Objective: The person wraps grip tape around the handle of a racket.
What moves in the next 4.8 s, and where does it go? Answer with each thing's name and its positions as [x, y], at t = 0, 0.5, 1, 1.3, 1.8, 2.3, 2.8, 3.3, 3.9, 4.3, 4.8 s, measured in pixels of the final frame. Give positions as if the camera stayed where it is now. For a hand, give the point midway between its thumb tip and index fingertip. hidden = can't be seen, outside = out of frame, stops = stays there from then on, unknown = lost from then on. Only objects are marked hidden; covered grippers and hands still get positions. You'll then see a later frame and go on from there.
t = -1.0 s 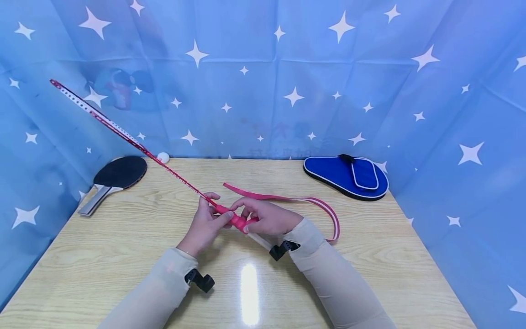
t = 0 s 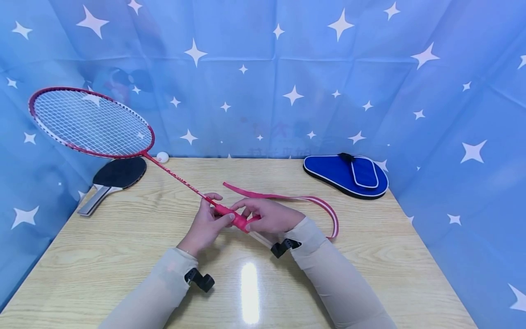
pink grip tape: [290, 198] [291, 196] [293, 195] [294, 194] [295, 192] stops
right hand: [242, 221] [243, 224] [243, 223] [243, 224] [242, 222] [241, 222] [241, 223] [245, 220] [254, 216] [255, 217] [244, 222]

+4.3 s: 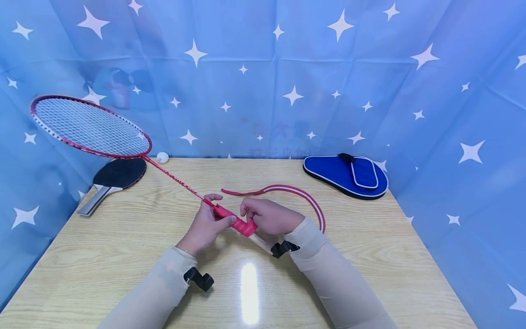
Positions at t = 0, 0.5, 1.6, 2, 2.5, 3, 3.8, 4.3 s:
right hand: [255, 217] [244, 222] stops

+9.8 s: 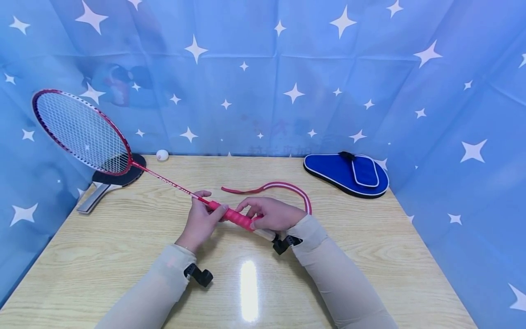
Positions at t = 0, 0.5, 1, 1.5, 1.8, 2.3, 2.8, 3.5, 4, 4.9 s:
red badminton racket: [143, 168] [147, 161] [148, 162] [149, 162] stops
pink grip tape: [299, 190] [298, 190] [298, 190] [297, 190] [297, 191] [296, 192] [295, 193] [293, 194] [291, 195] [287, 196]

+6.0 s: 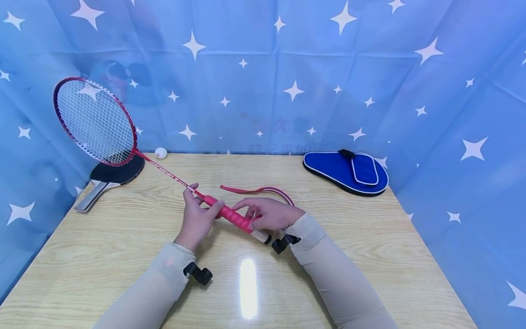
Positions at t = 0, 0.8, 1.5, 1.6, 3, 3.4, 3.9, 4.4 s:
pink grip tape: [284, 195] [281, 194] [277, 194] [277, 194] stops

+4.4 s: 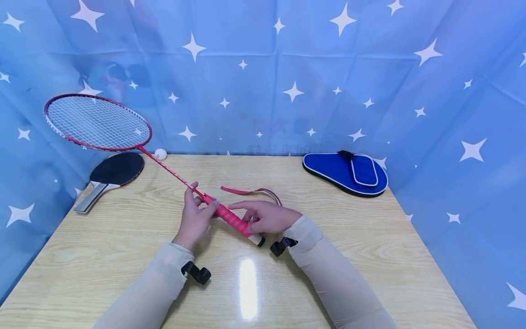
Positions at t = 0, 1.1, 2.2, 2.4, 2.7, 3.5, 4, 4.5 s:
pink grip tape: [273, 195] [269, 194] [267, 193] [266, 192] [267, 195] [259, 197] [256, 199] [253, 199]

